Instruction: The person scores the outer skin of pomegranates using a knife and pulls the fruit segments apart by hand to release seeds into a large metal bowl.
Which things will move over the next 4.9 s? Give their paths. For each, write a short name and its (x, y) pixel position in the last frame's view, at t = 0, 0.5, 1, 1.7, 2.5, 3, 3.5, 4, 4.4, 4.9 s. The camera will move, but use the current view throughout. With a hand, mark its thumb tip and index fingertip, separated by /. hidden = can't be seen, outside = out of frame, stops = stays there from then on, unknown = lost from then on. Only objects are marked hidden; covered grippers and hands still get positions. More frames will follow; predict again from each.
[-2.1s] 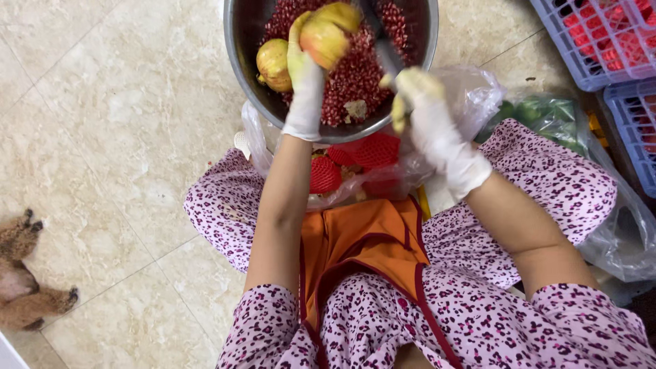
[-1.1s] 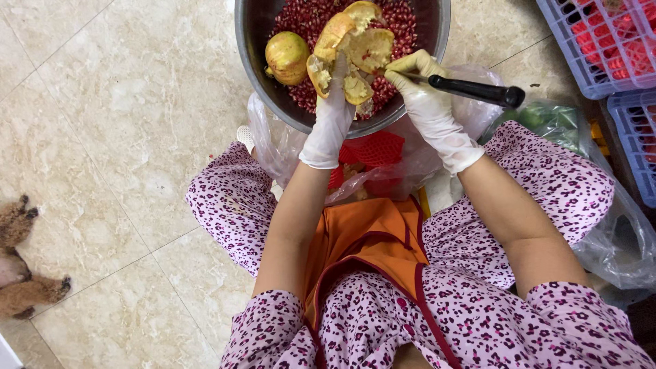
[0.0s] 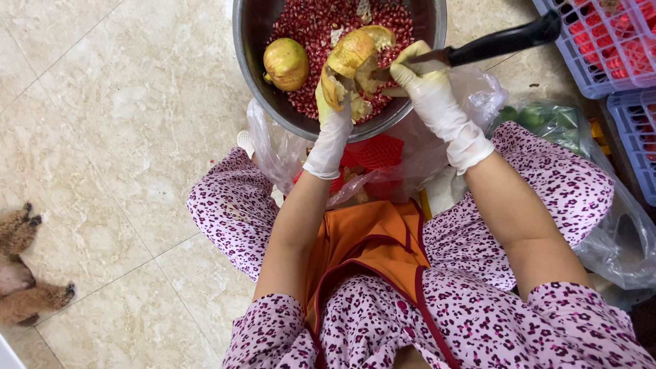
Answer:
black-handled knife: (466, 53) (448, 68) (446, 72) (459, 56) (435, 108) (454, 137) (552, 172) (566, 223) (605, 236) (550, 105)
split-open pomegranate rind: (354, 67) (348, 69) (347, 70) (340, 72) (322, 123) hidden hidden hidden hidden (321, 171)
left hand: (348, 79)/(337, 63) (342, 83)/(333, 69) (342, 79)/(333, 66) (328, 73)/(335, 62) (311, 115)/(319, 107) (400, 100)/(391, 87) (304, 12)/(297, 3) (278, 70)/(271, 66) (265, 70)/(257, 71) (286, 73)/(278, 70)
right hand: (391, 69)/(397, 65) (383, 79)/(388, 76) (382, 82)/(387, 78) (389, 67)/(395, 63) (383, 126)/(384, 121) (409, 150)/(399, 143) (534, 100)/(511, 92) (566, 215)/(598, 147) (629, 217)/(621, 142) (539, 81)/(537, 55)

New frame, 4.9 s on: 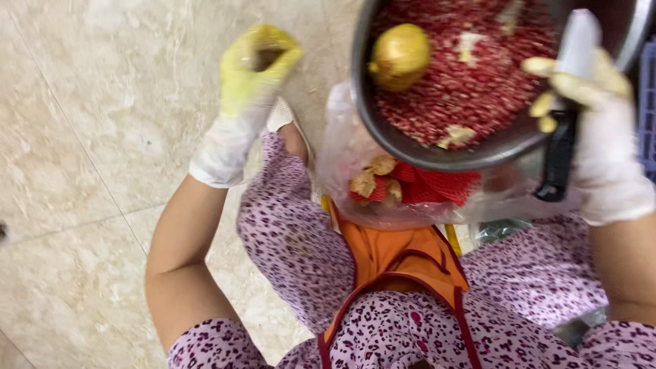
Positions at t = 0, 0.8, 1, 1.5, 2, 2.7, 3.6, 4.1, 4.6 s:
black-handled knife: (567, 108) (431, 122) (424, 115) (419, 98) (421, 99) (414, 78) (409, 80) (416, 79) (418, 79)
pale pomegranate membrane piece: (457, 135) (457, 135) (457, 135) (457, 135) (364, 66) (381, 79) (379, 73) stops
left hand: (298, 53)/(291, 49) (341, 50)/(339, 28) (346, 66)/(341, 36) (363, 80)/(359, 65) (353, 72)/(354, 71) (373, 75)/(379, 81) (380, 78)/(382, 79) (379, 78)/(384, 78) (375, 77)/(378, 75)
right hand: (559, 81)/(559, 55) (416, 99)/(410, 88) (407, 95)/(400, 78) (401, 78)/(394, 69) (407, 81)/(398, 57) (387, 84)/(389, 79) (379, 82)/(387, 71) (385, 78)/(388, 67) (394, 69)/(388, 61)

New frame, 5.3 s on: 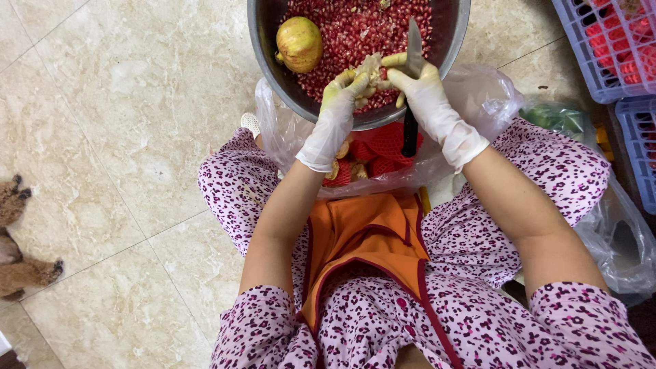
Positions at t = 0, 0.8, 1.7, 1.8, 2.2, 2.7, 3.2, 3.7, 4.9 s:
black-handled knife: (412, 86) (442, 79) (440, 81) (440, 82) (444, 82) (443, 68) (407, 73) (403, 81) (406, 89)
pale pomegranate membrane piece: hidden hidden outside outside (384, 1) (387, 17) (373, 85) (369, 91) (381, 91)
left hand: (364, 75)/(365, 71) (361, 151)/(362, 147) (356, 29)/(355, 25) (361, 17)/(358, 15) outside (376, 13)/(377, 17) (372, 73)/(375, 75) (362, 77)/(369, 79) (377, 84)/(368, 81)
right hand: (392, 76)/(385, 62) (419, 68)/(419, 51) (417, 70)/(412, 59) (418, 71)/(413, 59) (422, 68)/(416, 56) (414, 57)/(416, 41) (383, 71)/(384, 72) (375, 83)/(379, 78) (387, 72)/(376, 68)

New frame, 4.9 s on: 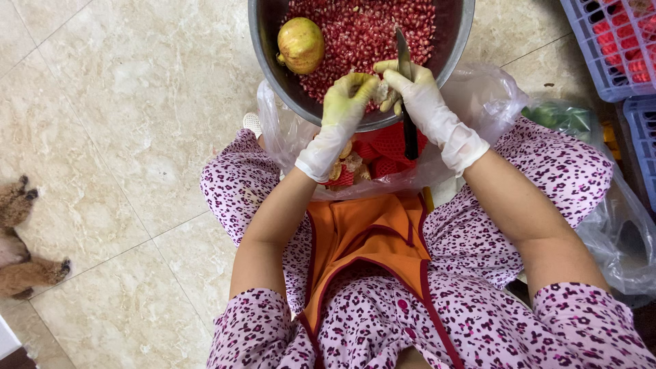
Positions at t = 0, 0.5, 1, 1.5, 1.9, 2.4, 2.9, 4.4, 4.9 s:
black-handled knife: (407, 90) (438, 70) (468, 50) (458, 112) (456, 107) (450, 105) (423, 139) (418, 138) (396, 108)
round yellow-red pomegranate: (300, 45) (300, 45) (300, 45) (300, 45) (300, 45) (300, 45) (304, 46) (356, 73) (354, 89)
large metal bowl: (361, 37) (361, 37) (363, 37) (357, 36) (355, 35) (344, 35) (350, 33) stops
pale pomegranate membrane piece: (381, 92) (354, 158) hidden hidden hidden hidden hidden hidden hidden
left hand: (378, 85)/(369, 82) (362, 162)/(362, 140) (279, 84)/(254, 81) (286, 88)/(279, 78) (364, 115)/(403, 86) (363, 43)/(396, 5) (314, 76)/(305, 22) (367, 86)/(341, 45) (323, 53)/(370, 75)
right hand: (387, 73)/(376, 69) (406, 94)/(405, 73) (451, 54)/(497, 17) (441, 62)/(455, 42) (435, 68)/(446, 49) (431, 71)/(441, 56) (424, 71)/(441, 60) (393, 95)/(387, 69) (397, 111)/(384, 76)

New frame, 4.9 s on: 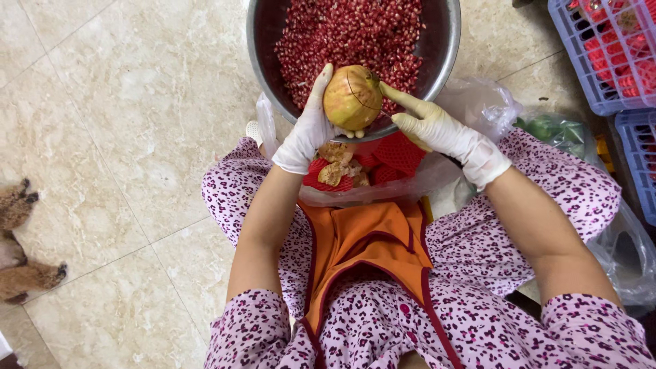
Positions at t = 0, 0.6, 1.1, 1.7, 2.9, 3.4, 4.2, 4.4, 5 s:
black-handled knife: (394, 117) (392, 105) (393, 97) (391, 110) (395, 106) (411, 123) (398, 138) (399, 132) (404, 132)
round yellow-red pomegranate: (353, 97) (352, 84) (354, 76) (357, 96) (361, 100) (361, 89) (297, 53) stops
pomegranate crown cap: hidden hidden hidden hidden hidden (380, 46) (360, 74) (361, 81) (365, 81)
left hand: (324, 64)/(369, 85) (343, 89)/(343, 63) (363, 90)/(334, 55) (336, 78)/(365, 85) (341, 77)/(365, 83) (348, 79)/(350, 68) (351, 55)/(357, 51) (343, 53)/(359, 62) (348, 54)/(366, 67)
right hand: (394, 120)/(382, 86) (391, 113)/(385, 74) (387, 101)/(380, 73) (395, 118)/(381, 91) (392, 116)/(383, 85) (398, 66)/(391, 72) (375, 90)/(369, 98) (381, 87)/(376, 101) (387, 82)/(382, 96)

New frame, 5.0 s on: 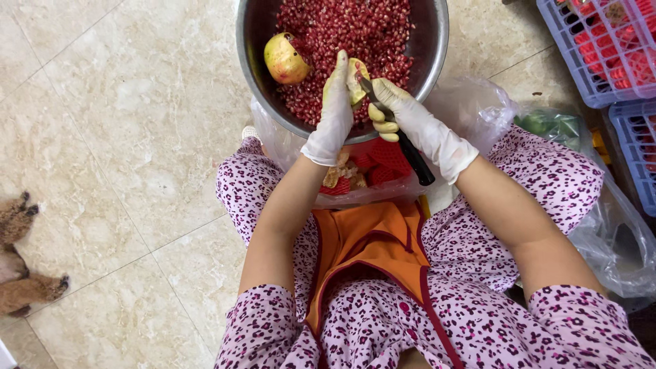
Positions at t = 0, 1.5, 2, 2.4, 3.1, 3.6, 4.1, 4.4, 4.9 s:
black-handled knife: (396, 131) (411, 127) (419, 127) (428, 131) (406, 143) (404, 137) (395, 105) (398, 113) (405, 127)
round yellow-red pomegranate: (287, 58) (287, 58) (287, 58) (287, 58) (312, 52) (353, 64) (351, 70) (351, 54) (353, 54)
pomegranate crown cap: (357, 81) (360, 67) (353, 68) hidden hidden hidden hidden hidden hidden
left hand: (339, 55)/(357, 67) (350, 67)/(354, 65) (343, 75)/(347, 67) (318, 75)/(329, 53) (324, 50)/(285, 20) (360, 59)/(339, 35) (333, 49)/(349, 45) (335, 45)/(339, 33) (362, 62)/(328, 28)
right hand: (377, 82)/(372, 96) (392, 73)/(383, 56) (393, 79)/(399, 57) (401, 99)/(388, 74) (382, 105)/(371, 91) (378, 97)/(368, 69) (380, 112)/(384, 70) (379, 108)/(381, 64) (380, 93)/(371, 64)

